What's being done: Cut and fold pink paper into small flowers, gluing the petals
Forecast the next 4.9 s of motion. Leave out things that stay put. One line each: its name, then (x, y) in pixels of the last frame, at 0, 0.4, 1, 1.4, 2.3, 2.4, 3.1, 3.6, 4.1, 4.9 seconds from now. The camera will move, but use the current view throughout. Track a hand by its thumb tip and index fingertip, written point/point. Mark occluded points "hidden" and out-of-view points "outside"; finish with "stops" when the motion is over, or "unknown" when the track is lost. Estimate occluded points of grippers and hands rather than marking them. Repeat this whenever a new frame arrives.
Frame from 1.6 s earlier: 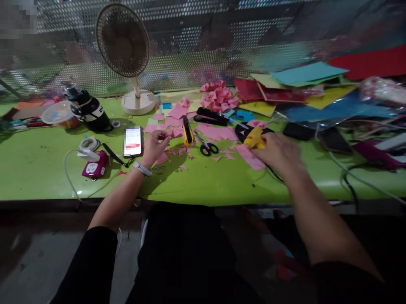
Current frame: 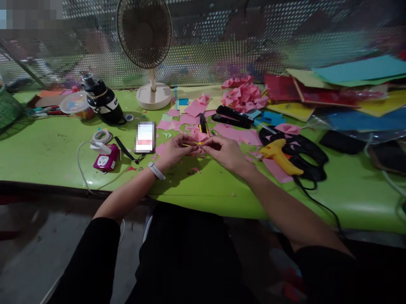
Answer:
left hand: (197, 148)/(193, 143) (197, 147)/(193, 144) (196, 145)/(191, 142) (197, 147)/(193, 143) (198, 147)/(196, 149) (198, 148)/(196, 149) (198, 149)/(199, 149) (198, 148)/(198, 146) (192, 144)/(194, 138) (194, 145)/(191, 150)
right hand: (201, 148)/(202, 149) (200, 148)/(201, 150) (202, 148)/(202, 149) (200, 150)/(199, 148) (206, 145)/(204, 145) (206, 145)/(204, 144) (204, 146)/(201, 144) (213, 139)/(214, 132) (213, 139)/(211, 135) (205, 146)/(201, 145)

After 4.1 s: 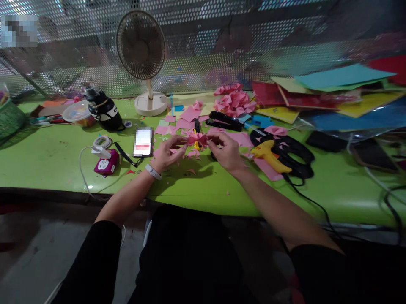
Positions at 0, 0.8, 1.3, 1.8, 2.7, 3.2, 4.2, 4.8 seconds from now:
folded pink paper flower: (197, 139) (195, 145) (212, 128) hidden hidden hidden hidden hidden
small pink paper sheet: hidden hidden hidden hidden hidden (187, 117) (186, 143) (187, 141)
left hand: (187, 146)/(189, 141) (189, 148)/(187, 153) (187, 143)/(185, 150) (173, 129)/(173, 137) (164, 122)/(164, 129) (168, 127)/(169, 133) (189, 143)/(190, 142) (188, 146)/(189, 137)
right hand: (206, 141)/(204, 138) (199, 148)/(196, 148) (214, 132)/(214, 134) unknown

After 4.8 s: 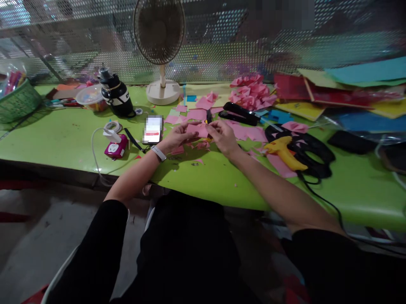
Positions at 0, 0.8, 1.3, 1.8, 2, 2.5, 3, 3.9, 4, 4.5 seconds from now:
small pink paper sheet: (197, 130) (196, 128) (197, 129) (197, 128) (198, 129) (198, 128) (196, 128) (194, 123) (195, 125) (199, 129)
left hand: (198, 134)/(200, 125) (197, 132)/(197, 126) (198, 133)/(195, 132) (199, 133)/(195, 131) (199, 133)/(195, 131) (198, 134)/(193, 129) (198, 135)/(192, 130) (191, 124)/(187, 128) (191, 126)/(189, 129) (196, 132)/(191, 133)
right hand: (203, 127)/(207, 130) (199, 130)/(206, 134) (199, 131)/(207, 134) (197, 132)/(202, 136) (195, 132)/(202, 136) (194, 133)/(200, 135) (196, 135)/(202, 137) (199, 137)/(201, 136) (204, 134)/(203, 127) (198, 137)/(198, 136)

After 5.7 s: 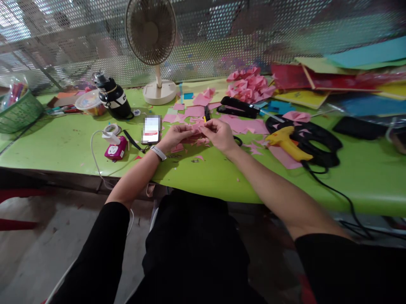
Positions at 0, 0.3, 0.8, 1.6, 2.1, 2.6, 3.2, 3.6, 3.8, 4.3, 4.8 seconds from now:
small pink paper sheet: (197, 127) (198, 128) (199, 131) (197, 127) (193, 124) (192, 123) (189, 119) stops
black-handled scissors: (235, 139) (235, 139) (235, 139) (235, 139) (226, 137) (232, 132) (208, 128) (206, 130) stops
left hand: (198, 131)/(197, 133) (197, 130)/(196, 133) (199, 134)/(197, 136) (199, 132)/(196, 134) (192, 127)/(191, 129) (192, 127)/(189, 130) (189, 121)/(187, 124) stops
right hand: (197, 128)/(203, 129) (197, 128)/(203, 130) (197, 126)/(206, 135) (198, 127)/(203, 136) (223, 142)/(239, 140) (232, 138)/(241, 138) (203, 132)/(213, 135) (200, 136)/(210, 138) stops

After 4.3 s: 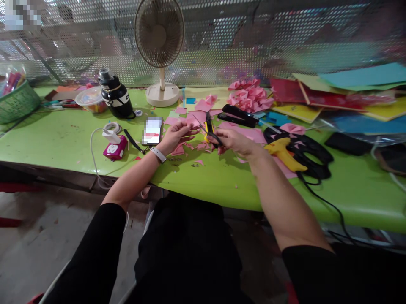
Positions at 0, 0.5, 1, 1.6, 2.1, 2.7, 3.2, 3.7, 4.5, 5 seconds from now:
black-handled scissors: (208, 133) (208, 133) (208, 133) (209, 136) (209, 135) (210, 134) (210, 134) (211, 135) (214, 131) (228, 133)
right hand: (203, 139)/(211, 142) (203, 139)/(210, 141) (202, 138)/(211, 141) (202, 140)/(212, 142) (202, 140)/(212, 142) (204, 139)/(213, 143) (203, 138)/(211, 142) (204, 138)/(212, 143) (207, 134)/(217, 138) (225, 137)/(232, 139)

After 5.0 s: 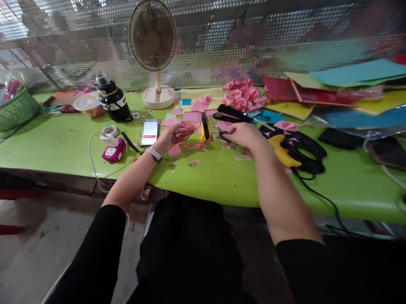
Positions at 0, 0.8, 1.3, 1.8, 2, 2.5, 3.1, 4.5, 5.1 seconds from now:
small pink paper sheet: (188, 129) (189, 155) (189, 156) (194, 146) (194, 145) (196, 145) (197, 135) (206, 157) (206, 157)
left hand: (183, 124)/(187, 125) (184, 125)/(188, 125) (188, 126)/(187, 129) (190, 136)/(195, 131) (190, 140)/(196, 132) (194, 144)/(195, 140) (197, 134)/(192, 137) (166, 116)/(168, 113) (159, 115)/(160, 112)
right hand: (221, 137)/(228, 138) (221, 138)/(223, 133) (194, 158)/(186, 153) (194, 147)/(193, 148) (194, 145)/(196, 148) (195, 142)/(198, 148) (196, 136)/(202, 143) (230, 127)/(230, 127) (169, 130)/(169, 125)

